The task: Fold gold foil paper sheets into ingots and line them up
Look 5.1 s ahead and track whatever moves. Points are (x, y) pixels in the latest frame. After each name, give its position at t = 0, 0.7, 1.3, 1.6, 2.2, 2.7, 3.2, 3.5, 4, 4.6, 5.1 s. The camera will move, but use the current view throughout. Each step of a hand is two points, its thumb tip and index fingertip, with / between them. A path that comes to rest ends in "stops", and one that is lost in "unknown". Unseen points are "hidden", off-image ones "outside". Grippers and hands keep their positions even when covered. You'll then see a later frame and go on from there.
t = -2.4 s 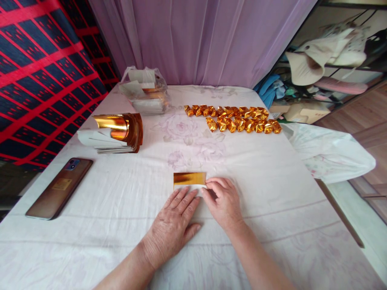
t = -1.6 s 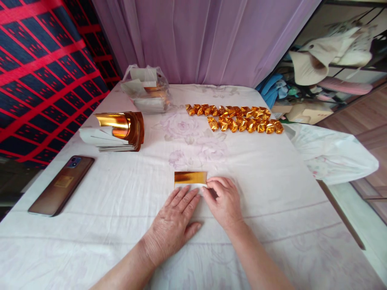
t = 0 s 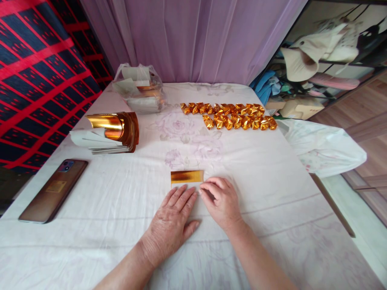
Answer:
left hand: (197, 220)/(199, 194) (197, 220)/(198, 195) (198, 220)/(197, 194) (198, 220)/(197, 194) (198, 220)/(198, 194) (198, 221)/(198, 194) (197, 220)/(197, 195) (197, 220)/(198, 195) (197, 221)/(197, 195) (181, 200)/(175, 187) (174, 197)/(174, 198)
right hand: (202, 188)/(199, 188) (200, 189)/(201, 187) (202, 188)/(204, 180) (203, 188)/(203, 183) (202, 188)/(202, 181) (202, 188)/(201, 179) (202, 189)/(202, 180) (202, 189)/(201, 180) (204, 189)/(200, 184) (205, 191)/(204, 194) (204, 192)/(204, 196)

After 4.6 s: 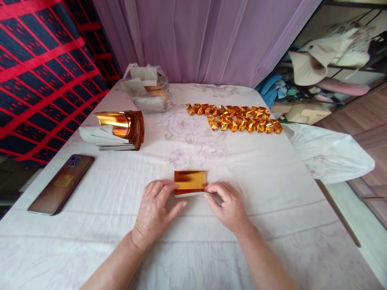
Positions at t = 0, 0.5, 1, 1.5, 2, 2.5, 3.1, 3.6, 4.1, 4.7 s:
left hand: (184, 199)/(179, 186) (177, 196)/(177, 197) (178, 190)/(175, 194) (179, 187)/(173, 194) (178, 187)/(173, 195) (176, 187)/(172, 191) (180, 189)/(174, 187) (180, 193)/(174, 191) (177, 189)/(174, 192) (176, 189)/(172, 193)

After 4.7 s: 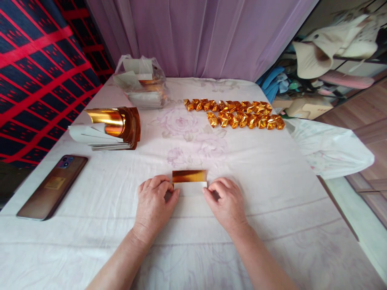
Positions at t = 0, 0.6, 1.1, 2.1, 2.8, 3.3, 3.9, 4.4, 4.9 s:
left hand: (174, 189)/(171, 194) (178, 192)/(181, 190) (202, 219)/(198, 194) (191, 215)/(192, 192) (189, 213)/(189, 190) (175, 211)/(179, 191) (175, 211)/(178, 191) (194, 211)/(195, 190) (172, 208)/(177, 194)
right hand: (206, 187)/(210, 194) (206, 188)/(204, 188) (205, 188)/(204, 187) (197, 187)/(203, 184) (201, 187)/(203, 183) (204, 187)/(201, 185) (184, 216)/(181, 191) (197, 210)/(198, 185) (203, 201)/(198, 187)

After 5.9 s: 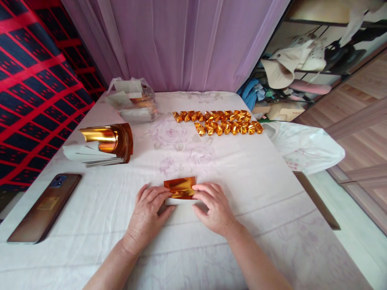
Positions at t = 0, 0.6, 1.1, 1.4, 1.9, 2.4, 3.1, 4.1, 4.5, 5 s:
gold foil paper sheet with white back: (180, 190) (181, 190) (182, 190) (182, 191) (182, 191) (182, 191) (179, 191) (182, 188) (184, 189) (184, 201)
left hand: (171, 204)/(173, 195) (169, 201)/(171, 195) (168, 199)/(171, 196) (167, 198)/(169, 197) (169, 200)/(168, 195) (165, 198)/(165, 197) (162, 196)/(163, 182) (184, 214)/(185, 196) (183, 215)/(186, 196) (169, 207)/(175, 197)
right hand: (196, 203)/(193, 200) (197, 198)/(192, 197) (198, 200)/(194, 194) (199, 198)/(195, 192) (198, 195)/(197, 199) (201, 194)/(197, 192) (198, 199)/(195, 196) (198, 203)/(188, 199) (190, 211)/(180, 209) (201, 195)/(202, 185)

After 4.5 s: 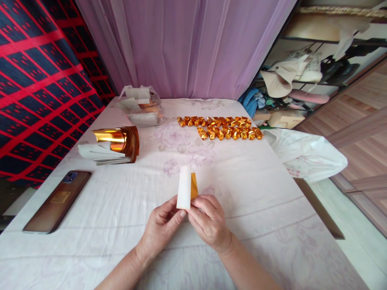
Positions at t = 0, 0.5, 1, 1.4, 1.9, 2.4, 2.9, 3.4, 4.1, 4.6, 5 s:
gold foil paper sheet with white back: (186, 188) (186, 199) (181, 195) (180, 198) (181, 197) (181, 195) stops
left hand: (185, 212)/(188, 195) (171, 205)/(177, 196) (159, 200)/(174, 191) (157, 204)/(176, 194) (166, 211)/(173, 206) (168, 200)/(171, 193) (171, 202)/(176, 195) (188, 222)/(189, 202) (190, 226)/(189, 202) stops
right hand: (191, 208)/(182, 205) (202, 194)/(203, 184) (209, 202)/(191, 194) (201, 208)/(187, 203) (191, 212)/(188, 207) (192, 200)/(192, 204) (192, 197)/(194, 204) stops

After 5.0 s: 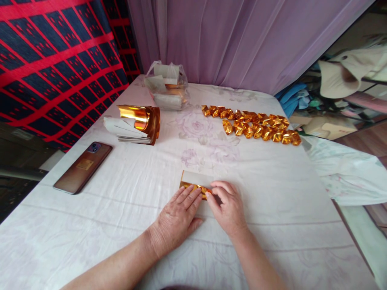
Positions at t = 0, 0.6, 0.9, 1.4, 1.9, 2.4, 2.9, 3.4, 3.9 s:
right hand: (210, 191)/(209, 196) (209, 191)/(209, 196) (209, 191)/(210, 196) (222, 191)/(214, 190) (222, 194)/(211, 188) (222, 193)/(210, 187) (212, 190)/(212, 185) (212, 191)/(208, 190) (209, 195)/(208, 190)

